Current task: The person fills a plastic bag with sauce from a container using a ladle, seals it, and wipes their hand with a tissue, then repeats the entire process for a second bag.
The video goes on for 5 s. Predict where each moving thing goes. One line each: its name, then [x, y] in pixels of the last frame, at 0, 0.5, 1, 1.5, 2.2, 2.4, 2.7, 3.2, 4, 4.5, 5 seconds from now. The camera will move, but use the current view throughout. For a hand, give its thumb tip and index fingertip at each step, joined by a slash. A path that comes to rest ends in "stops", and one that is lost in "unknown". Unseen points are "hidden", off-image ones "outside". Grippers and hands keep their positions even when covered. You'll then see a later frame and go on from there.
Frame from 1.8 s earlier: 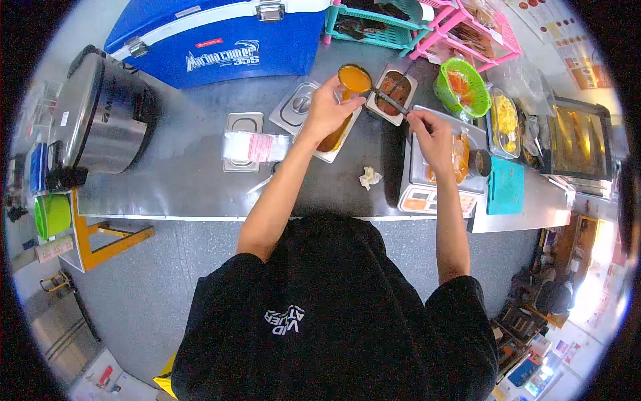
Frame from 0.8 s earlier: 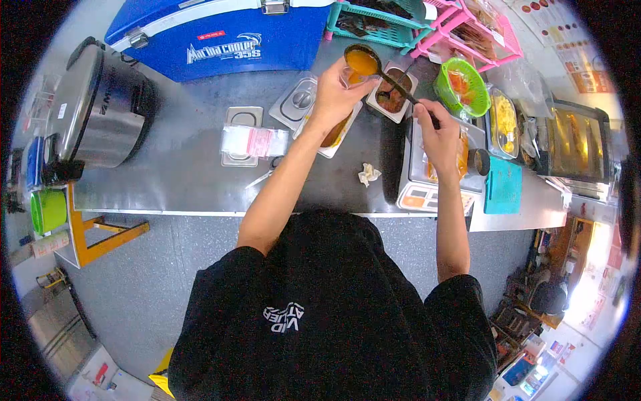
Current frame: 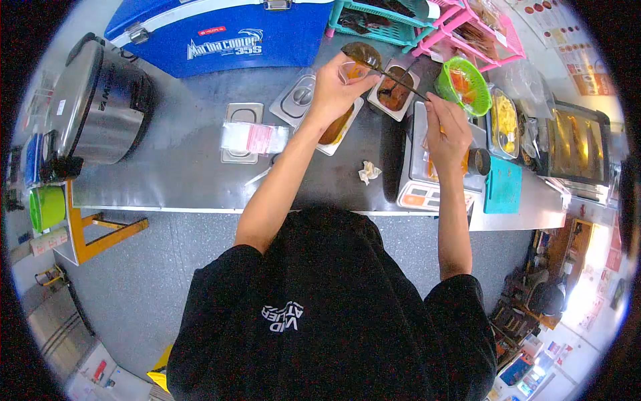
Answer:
black ladle: [389, 76] [385, 79] [383, 82] [377, 100] [348, 103] [338, 104] stops
small clear zip bag: [353, 72] [347, 80] [339, 89] [310, 91] [365, 108] [376, 125] [370, 163] [383, 181] hidden hidden hidden
small clear zip bag: hidden hidden hidden hidden hidden hidden hidden hidden hidden [271, 135] [322, 193]
left hand: [377, 79]/[369, 62] [367, 88]/[358, 75] [356, 92]/[347, 81] [328, 96]/[319, 84] [362, 105]/[372, 98] [358, 115]/[369, 112] [367, 163]/[369, 154] [365, 174]/[369, 169] [286, 150]/[285, 144] [290, 145]/[286, 142] [324, 174]/[318, 178]
right hand: [427, 104]/[429, 96] [421, 107]/[422, 97] [413, 107]/[414, 100] [403, 118]/[405, 115] [391, 99]/[390, 98] [399, 125]/[400, 123] [391, 170]/[394, 167] [401, 187]/[405, 183] [396, 172]/[396, 169] [368, 178]/[367, 175] [332, 189]/[326, 180]

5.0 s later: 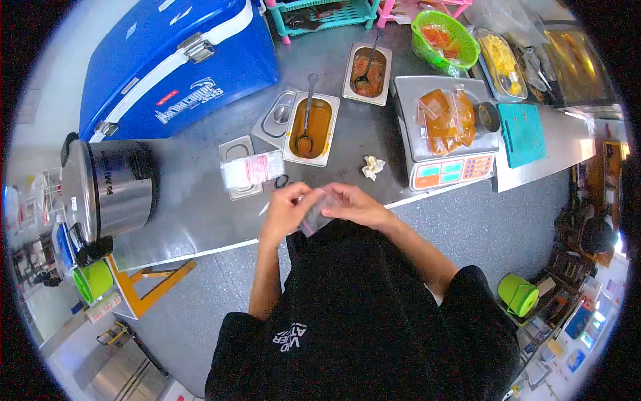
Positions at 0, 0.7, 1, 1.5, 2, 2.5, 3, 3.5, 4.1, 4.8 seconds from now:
black ladle: [307, 115] [307, 115] [307, 115] [307, 115] [307, 115] [307, 115] [307, 115] [307, 115] [317, 129] [320, 139]
small clear zip bag: [317, 212] [350, 185] [342, 197] [347, 201] [341, 189] [332, 190] [342, 183] [299, 181] [269, 194] [253, 192]
left hand: [314, 192]/[310, 198] [333, 192]/[335, 198] [338, 188]/[330, 198] [345, 203]/[339, 204] [343, 194]/[342, 194] [344, 200]/[338, 180] [340, 194]/[350, 169] [311, 182]/[302, 169] [278, 190]/[270, 181] [267, 182]/[255, 174]
right hand: [324, 207]/[318, 197] [362, 183]/[364, 186] [356, 198]/[369, 185] [353, 213]/[354, 209] [354, 197]/[356, 196] [346, 186]/[355, 190] [345, 198]/[346, 189] [324, 156]/[322, 150] [334, 126]/[339, 113] [330, 137]/[337, 136]

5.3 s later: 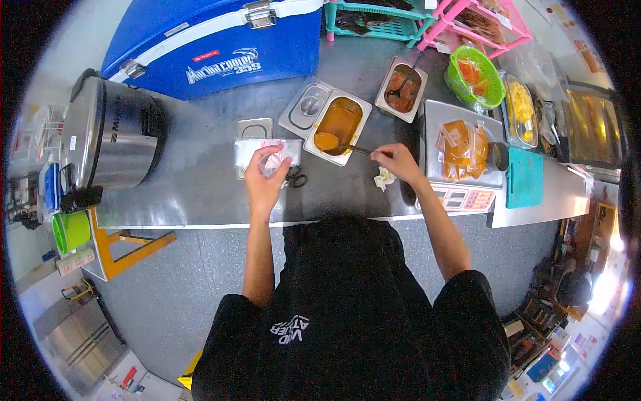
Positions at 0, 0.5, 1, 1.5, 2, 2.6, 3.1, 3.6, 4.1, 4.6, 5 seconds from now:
black ladle: [353, 148] [363, 138] [369, 125] [370, 126] [373, 126] [385, 106] [389, 102] [387, 100] stops
small clear zip bag: [272, 162] [281, 154] [276, 137] [286, 142] [304, 130] [346, 107] [349, 101] stops
left hand: [290, 159]/[279, 149] [297, 149]/[287, 140] [304, 133]/[288, 117] [304, 139]/[293, 126] [310, 132]/[305, 120] [355, 111]/[349, 98] [369, 107]/[364, 88] [371, 104]/[365, 82] [369, 104]/[362, 84] [367, 103]/[359, 87] [362, 104]/[358, 88]
right hand: [373, 157]/[374, 157] [385, 151]/[384, 151] [394, 141]/[393, 141] [393, 144]/[394, 143] [395, 143]/[395, 141] [416, 128]/[416, 127] [418, 127]/[419, 125] [419, 125]/[420, 123] [419, 123]/[421, 119] [421, 122]/[423, 116] [416, 124]/[419, 115]

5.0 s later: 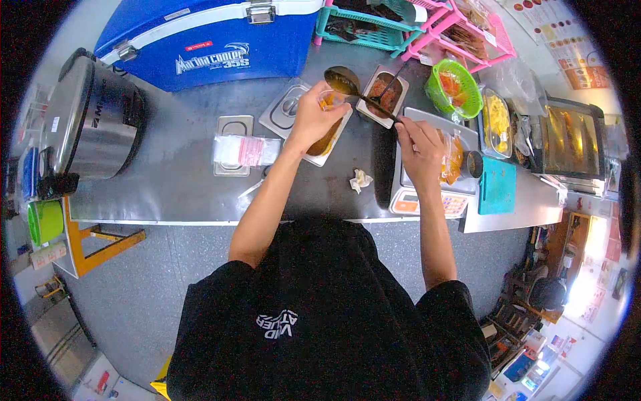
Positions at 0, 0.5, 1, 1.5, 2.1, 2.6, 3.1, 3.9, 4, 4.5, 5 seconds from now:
black ladle: [371, 101] [367, 102] [342, 136] [390, 111] stops
small clear zip bag: [330, 100] [326, 104] [289, 110] [352, 107] [389, 109] [387, 124] [419, 148] hidden hidden hidden hidden
crumpled white tissue: [361, 180] [361, 180] [361, 180] [361, 180] [361, 180] [361, 180] [361, 180] [360, 179] [358, 179] [365, 175] [372, 163]
left hand: [347, 106]/[343, 90] [341, 109]/[335, 98] [313, 119]/[311, 99] [365, 113]/[362, 78] [381, 100]/[378, 98] [375, 108]/[374, 104] [365, 111]/[387, 101] [275, 117]/[334, 119] [278, 123]/[332, 124] [340, 160]/[336, 133] [362, 162]/[347, 117]
right hand: [398, 127]/[401, 119] [393, 128]/[395, 122] [366, 135]/[368, 129] [377, 104]/[377, 99] [400, 113]/[403, 106] [406, 126]/[409, 124] [437, 147]/[441, 148] [362, 185]/[364, 181] [360, 186]/[362, 178] [364, 180]/[377, 170] [375, 181]/[384, 172]

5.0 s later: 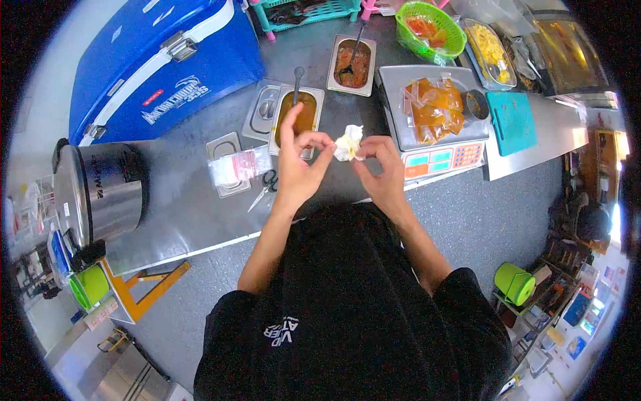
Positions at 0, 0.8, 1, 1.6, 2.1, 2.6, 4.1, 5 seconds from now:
crumpled white tissue: [349, 143] [339, 148] [339, 149] [380, 118] [338, 144] [347, 125] [329, 125] [312, 162]
left hand: [334, 148]/[301, 108] [321, 145]/[298, 101] [320, 146]/[295, 96] [249, 121]/[309, 105] [246, 126]/[316, 107] [360, 185]/[354, 133] [230, 190]/[287, 97] [327, 203]/[253, 93]
right hand: [357, 162]/[362, 150] [361, 148]/[364, 141] [364, 145]/[364, 139] [384, 116]/[379, 107] [361, 155]/[347, 136] [364, 133]/[347, 119] [345, 150]/[343, 122] [326, 171]/[316, 144]

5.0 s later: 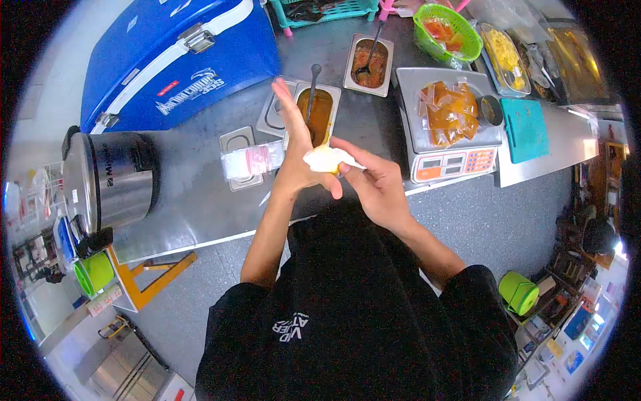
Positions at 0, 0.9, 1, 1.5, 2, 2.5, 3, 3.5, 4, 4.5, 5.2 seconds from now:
small clear zip bag: hidden hidden hidden [258, 158] [264, 155] [257, 171] [304, 145] [315, 172] [309, 166] [317, 172] [326, 164]
crumpled white tissue: [329, 159] [375, 149] stops
left hand: [341, 201]/[271, 88] [350, 159]/[303, 95] [339, 154]/[299, 102] [281, 167]/[268, 155] [254, 157]/[253, 156] [251, 153]/[241, 144] [304, 165]/[308, 157] [311, 160]/[306, 175] [311, 157]/[309, 171] [315, 167]/[315, 172] [326, 173]/[319, 178]
right hand: [342, 169]/[333, 142] [377, 158]/[363, 155] [362, 156]/[343, 158] [359, 156]/[347, 161] [350, 162]/[341, 166] [314, 179]/[311, 171] [318, 160]/[315, 159] [328, 168]/[337, 159] [323, 176]/[329, 166] [326, 179]/[330, 162] [333, 168]/[343, 171]

